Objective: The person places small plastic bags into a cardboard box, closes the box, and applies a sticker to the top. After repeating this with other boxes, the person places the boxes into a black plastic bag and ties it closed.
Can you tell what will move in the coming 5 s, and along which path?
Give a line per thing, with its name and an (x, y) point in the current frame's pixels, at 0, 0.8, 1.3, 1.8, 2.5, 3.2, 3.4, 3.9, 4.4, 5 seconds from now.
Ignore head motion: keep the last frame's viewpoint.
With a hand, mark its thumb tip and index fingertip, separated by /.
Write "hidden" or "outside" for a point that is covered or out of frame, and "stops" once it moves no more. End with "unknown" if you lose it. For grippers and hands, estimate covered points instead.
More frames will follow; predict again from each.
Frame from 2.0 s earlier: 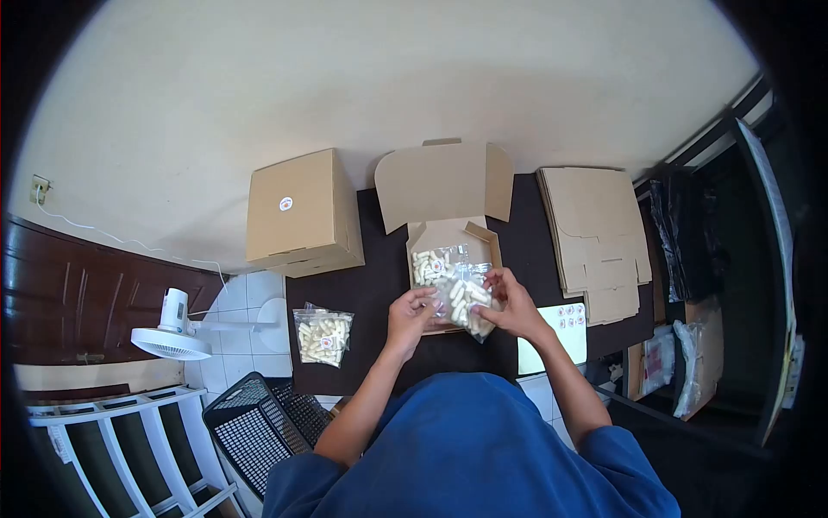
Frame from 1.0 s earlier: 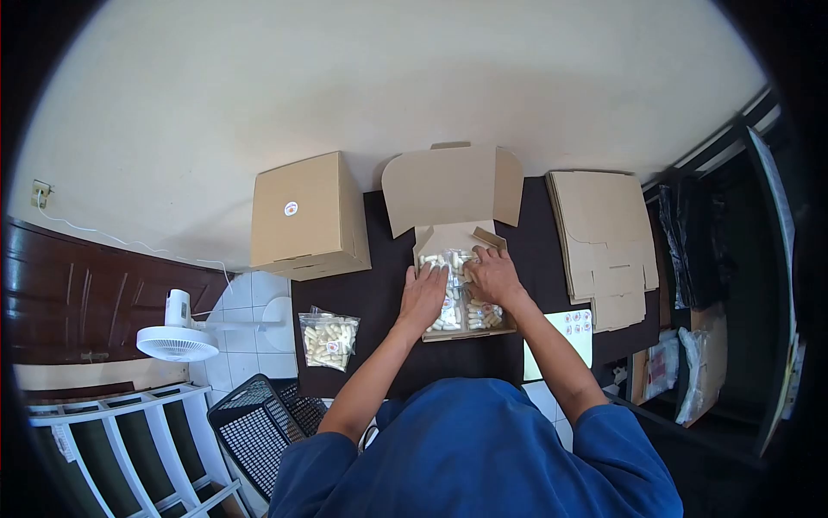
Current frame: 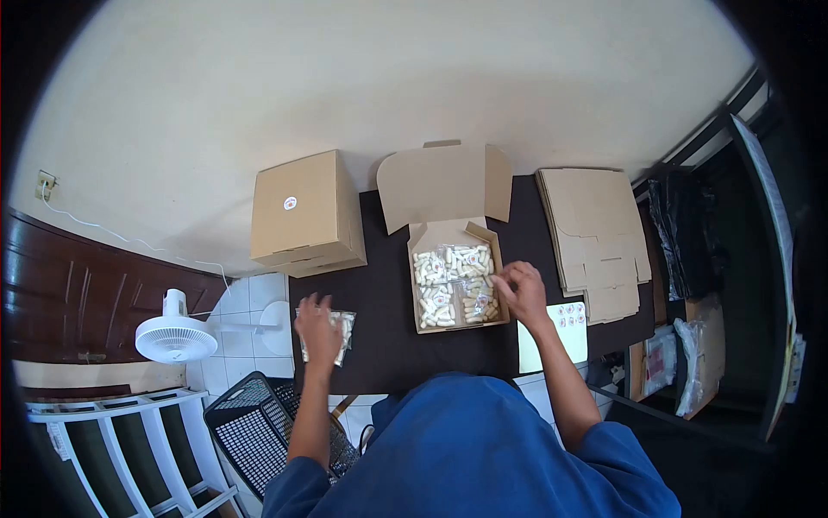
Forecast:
small clear bag of white capsules: (329, 337) (350, 336) (431, 320) (454, 313) (458, 296) (457, 297) (457, 297) (452, 297) (451, 299) (453, 308)
left hand: (339, 320)/(327, 298) (351, 331)/(346, 319) (426, 307)/(413, 284) (445, 298)/(448, 288) (440, 295)/(441, 286) (439, 292)/(445, 293) (434, 288)/(444, 291) (428, 285)/(439, 288) (433, 287)/(445, 289) (433, 291)/(445, 293)
right hand: (499, 277)/(505, 282) (489, 309)/(492, 309) (442, 319)/(441, 302) (465, 294)/(463, 289) (466, 287)/(471, 282) (451, 295)/(455, 293) (452, 295)/(454, 292) (448, 289)/(450, 289) (448, 290)/(451, 287) (455, 285)/(464, 260)

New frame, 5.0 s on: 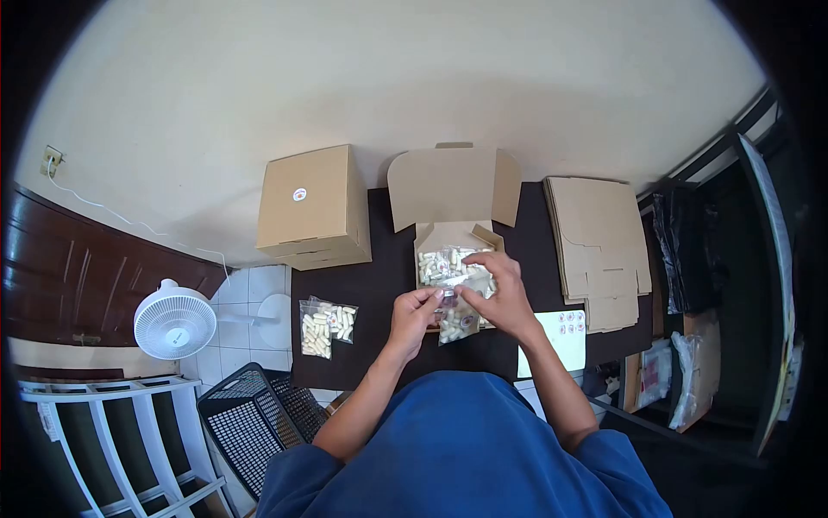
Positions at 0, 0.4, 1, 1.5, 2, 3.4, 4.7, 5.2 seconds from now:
small clear bag of white capsules: (458, 308) (459, 311) (458, 310) (457, 290) (439, 299) (441, 293) stops
small clear bag of white capsules: (314, 329) (314, 329) (314, 329) (314, 329) (313, 328) (472, 328) (466, 332) (456, 319)
left hand: (439, 291)/(450, 293) (447, 297)/(450, 298) (453, 310)/(452, 310) (438, 268)/(434, 261) (323, 318)/(297, 306) (454, 313)/(472, 315) (451, 301)/(459, 303) (438, 294)/(441, 298)
right hand: (462, 285)/(473, 261) (458, 297)/(459, 275) (465, 315)/(469, 313) (464, 277)/(468, 261) (447, 307)/(461, 283) (488, 305)/(491, 302) (470, 305)/(469, 304) (485, 303)/(491, 307)

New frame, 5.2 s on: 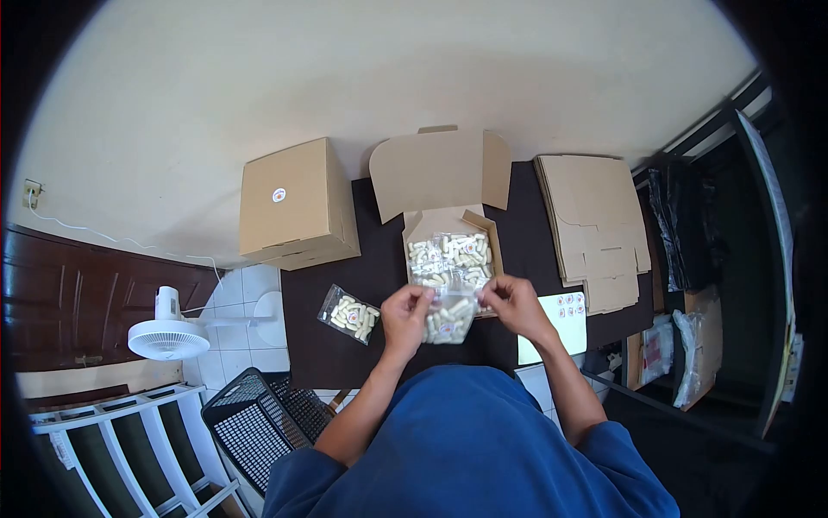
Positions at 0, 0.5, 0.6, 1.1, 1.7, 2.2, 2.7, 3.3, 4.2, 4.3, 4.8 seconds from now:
small clear bag of white capsules: (449, 317) (471, 285) (469, 286) (470, 288) (477, 296) stops
small clear bag of white capsules: (349, 315) (349, 315) (349, 315) (349, 315) (353, 317) (420, 284) (447, 266) (450, 271) (437, 282) (435, 280) (440, 289)
left hand: (430, 289)/(433, 293) (441, 308)/(440, 278) (441, 311)/(440, 283) (446, 310)/(446, 283) (342, 318)/(324, 309) (408, 277)/(401, 268) (425, 243)/(429, 240) (431, 245)/(437, 241) (429, 267)/(430, 268) (422, 265)/(424, 266) (419, 249)/(423, 255)
right hand: (480, 295)/(486, 298) (482, 273)/(493, 250) (479, 277)/(489, 248) (468, 305)/(459, 287) (489, 284)/(497, 285) (445, 301)/(455, 270) (458, 275)/(457, 262) (460, 255)/(456, 255) (445, 269)/(450, 269) (452, 270)/(457, 268) (465, 260)/(468, 252)

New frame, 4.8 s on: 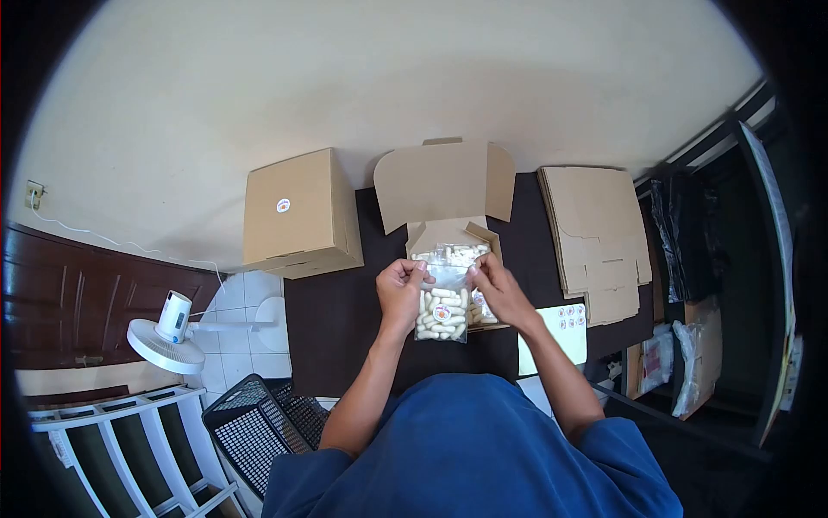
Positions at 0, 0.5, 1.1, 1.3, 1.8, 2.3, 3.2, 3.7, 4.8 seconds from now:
small clear bag of white capsules: (442, 303) (445, 303) (446, 267) (442, 268) (452, 267) (452, 267) (452, 267) (452, 267) hidden
left hand: (423, 262)/(426, 268) (413, 271)/(418, 276) (405, 274)/(405, 264) (418, 286)/(424, 271) (390, 250)/(373, 238) (416, 240)/(404, 229) (421, 252)/(411, 242) (417, 273)/(407, 236) (419, 333)/(430, 300)
right hand: (468, 274)/(471, 265) (444, 315)/(460, 275) (461, 270)/(462, 245) (460, 285)/(452, 262) (525, 215)/(528, 205) (495, 214)/(496, 211) (491, 246)/(491, 233) (498, 269)/(499, 242) (474, 336)/(472, 313)

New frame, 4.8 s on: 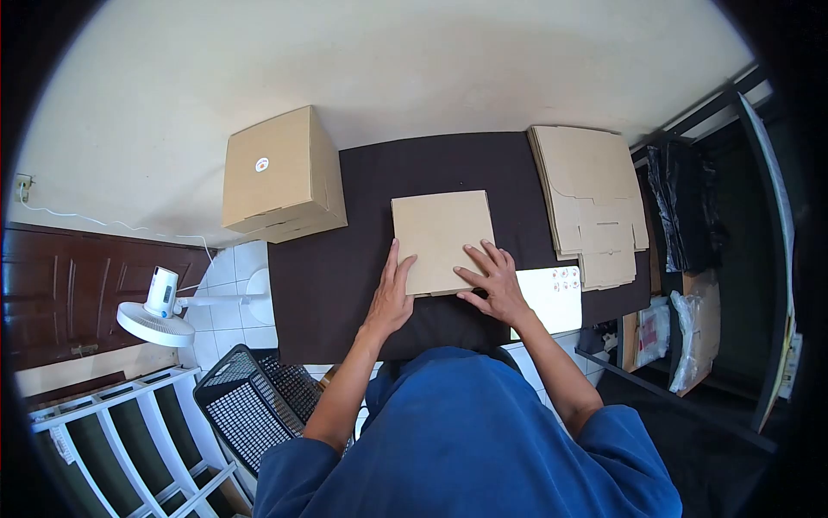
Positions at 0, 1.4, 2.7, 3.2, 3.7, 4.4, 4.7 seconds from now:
left hand: (404, 292)/(414, 256) (423, 295)/(413, 258) (522, 277)/(529, 269) (540, 296)/(542, 271) (542, 303)/(547, 294) (541, 305)/(550, 293) (543, 284)/(547, 290)
right hand: (462, 295)/(459, 270) (458, 291)/(456, 268) (570, 300)/(569, 298) (572, 302)/(575, 297) (558, 295)/(557, 293) (564, 274)/(565, 272) (575, 289)/(572, 284)

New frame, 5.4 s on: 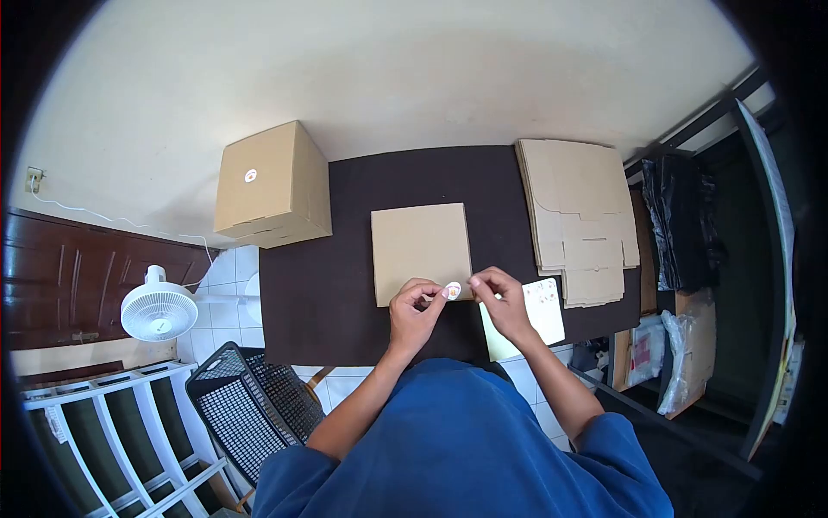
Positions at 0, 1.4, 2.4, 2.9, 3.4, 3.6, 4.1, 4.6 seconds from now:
round white sticker with red logo: (452, 290) (417, 254) stops
left hand: (444, 291)/(442, 291) (404, 280)/(404, 268) (405, 279)/(408, 253) (406, 279)/(409, 252) (405, 279)/(401, 254) (404, 279)/(399, 255) (402, 279)/(398, 254) (310, 256)/(307, 243)
right hand: (470, 283)/(469, 284) (418, 254)/(428, 255) (424, 250)/(427, 246) (415, 276)/(417, 252) (414, 281)/(415, 254) (419, 287)/(422, 260) (409, 279)/(416, 248) (405, 260)/(408, 246)

